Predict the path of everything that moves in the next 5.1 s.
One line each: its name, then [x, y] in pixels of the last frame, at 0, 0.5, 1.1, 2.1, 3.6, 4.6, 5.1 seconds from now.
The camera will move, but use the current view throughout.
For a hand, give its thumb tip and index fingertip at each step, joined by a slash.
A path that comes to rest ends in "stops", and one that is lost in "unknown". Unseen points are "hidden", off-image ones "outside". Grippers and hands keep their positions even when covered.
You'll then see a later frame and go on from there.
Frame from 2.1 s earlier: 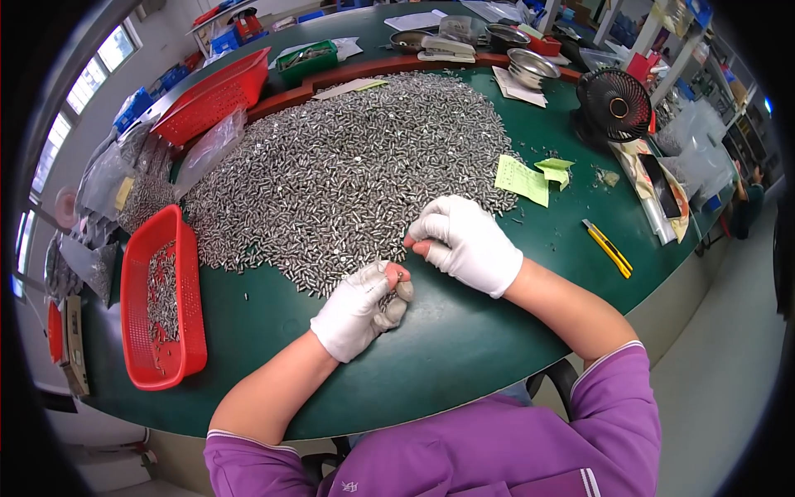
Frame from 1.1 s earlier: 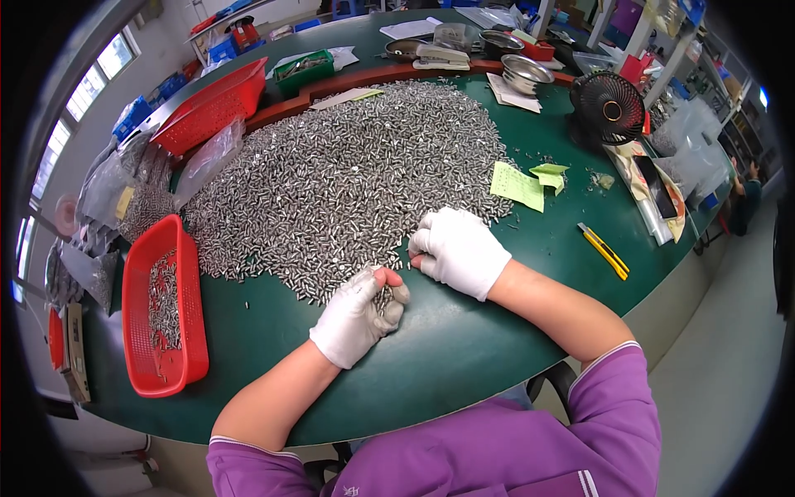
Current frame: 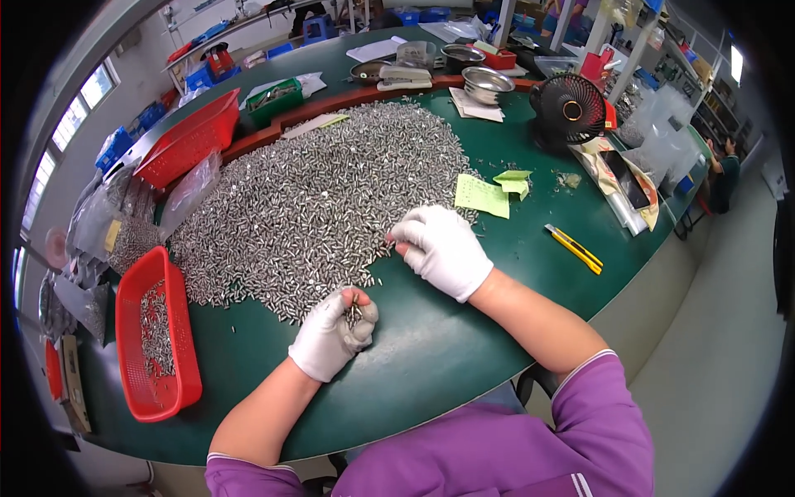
right hand: [403, 248]/[397, 240] [390, 283]/[385, 275] [389, 261]/[383, 255] [387, 269]/[389, 264] [401, 247]/[395, 238] [380, 278]/[377, 269] [386, 276]/[384, 267]

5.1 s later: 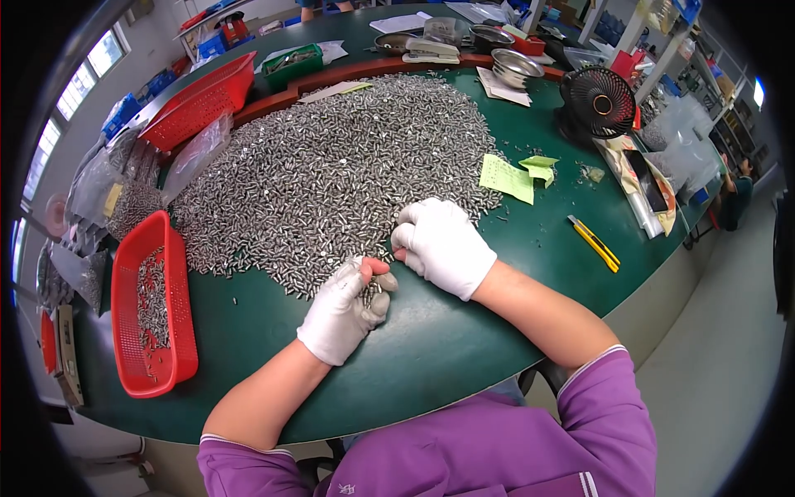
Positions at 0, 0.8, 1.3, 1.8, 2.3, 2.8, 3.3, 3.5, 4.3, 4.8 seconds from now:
left hand: [364, 263]/[379, 268] [362, 262]/[379, 267] [381, 272]/[387, 276] [358, 259]/[376, 266] [384, 277]/[391, 274] [378, 274]/[383, 274] [360, 260]/[379, 269] stops
right hand: [402, 253]/[402, 244] [400, 261]/[399, 249] [392, 274]/[391, 262] [395, 269]/[393, 258] [393, 276]/[393, 260] [390, 269]/[388, 257] [396, 264]/[395, 256] [399, 259]/[403, 252] [428, 222]/[424, 217] [420, 237]/[411, 230]

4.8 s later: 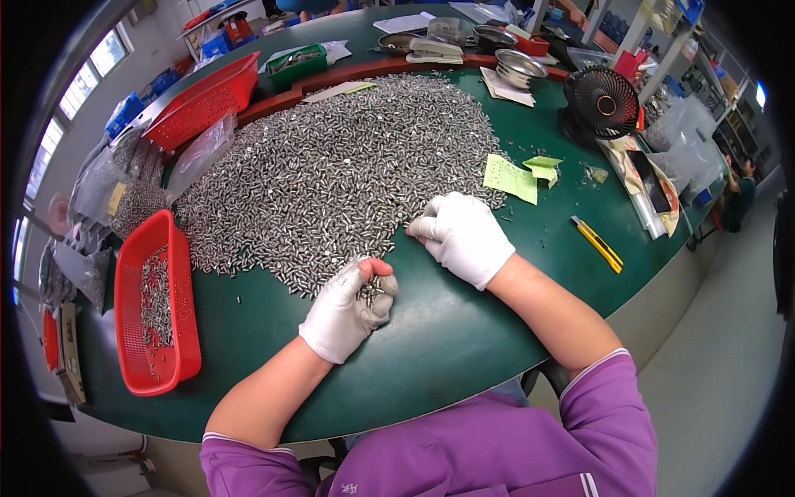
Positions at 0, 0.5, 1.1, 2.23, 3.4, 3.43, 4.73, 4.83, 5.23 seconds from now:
yellow utility knife: [598, 245] [598, 245] [598, 245] [598, 245] [598, 245] [598, 245] [422, 272] [422, 276] [422, 279]
left hand: [362, 261]/[381, 270] [363, 262]/[381, 270] [383, 270]/[390, 273] [380, 262]/[391, 272] [132, 253]/[135, 254] [143, 249]/[145, 250] [368, 257]/[380, 264] [370, 259]/[383, 267] [375, 265]/[382, 275]
right hand: [424, 236]/[415, 230] [448, 216]/[446, 212] [404, 266]/[403, 252] [399, 273]/[392, 261] [616, 214]/[616, 202] [616, 218]/[616, 206] [411, 279]/[389, 253] [410, 281]/[386, 255] [411, 285]/[387, 262]

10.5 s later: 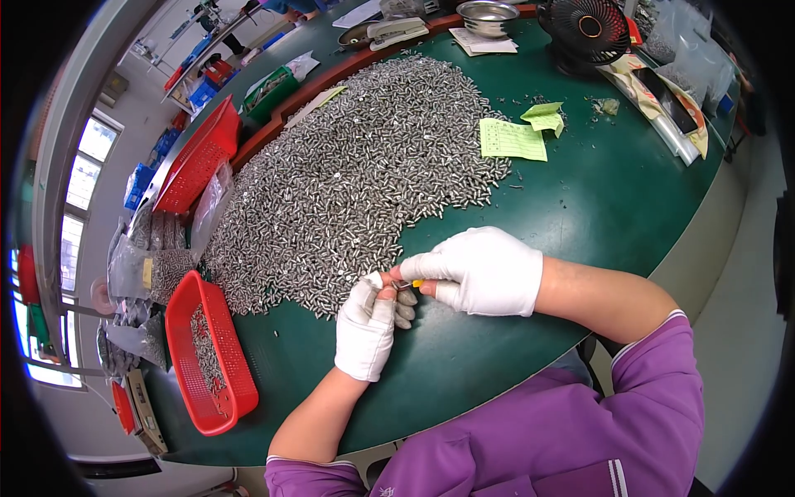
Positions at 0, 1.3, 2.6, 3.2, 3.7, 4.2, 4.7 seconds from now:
yellow utility knife: [435, 283] hidden [441, 250] [612, 149] [609, 179] [614, 191] [614, 191]
left hand: [390, 283]/[404, 275] [397, 283]/[404, 284] [391, 285]/[390, 268] [388, 278]/[397, 263] [393, 274]/[401, 261] [385, 271]/[397, 261] [381, 273]/[384, 266]
right hand: [428, 289]/[400, 276] [433, 287]/[401, 279] [428, 251]/[401, 240] [597, 139]/[593, 122] [593, 176]/[597, 160] [440, 228]/[439, 220] [414, 250]/[412, 241]

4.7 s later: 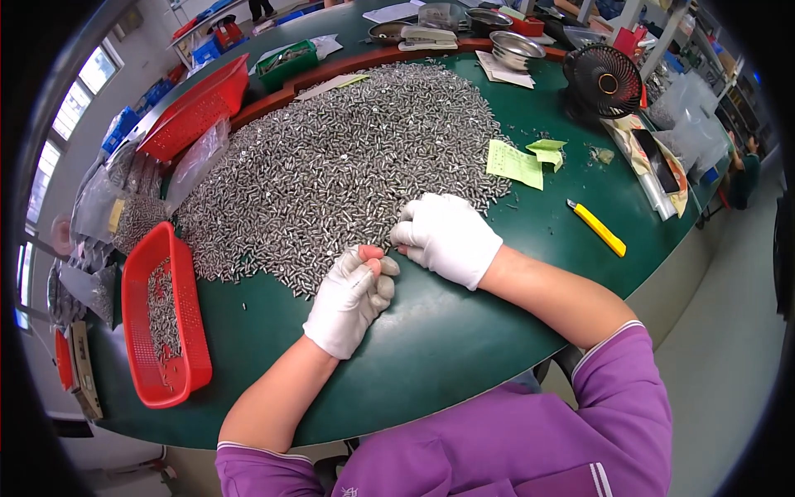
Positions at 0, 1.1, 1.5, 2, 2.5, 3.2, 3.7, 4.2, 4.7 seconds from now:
left hand: [375, 261]/[376, 256] [368, 257]/[393, 254] [369, 260]/[389, 259] [369, 258]/[390, 259] [374, 260]/[392, 262] [381, 262]/[396, 271] [396, 273]/[401, 272] [383, 264]/[400, 271] [393, 270]/[397, 279]
right hand: [405, 247]/[405, 238] [429, 228]/[416, 222] [437, 228]/[429, 225] [468, 209]/[469, 205] [444, 222]/[444, 217] [422, 238]/[419, 232] [409, 268]/[405, 257] [414, 245]/[416, 235] [407, 265]/[403, 253]

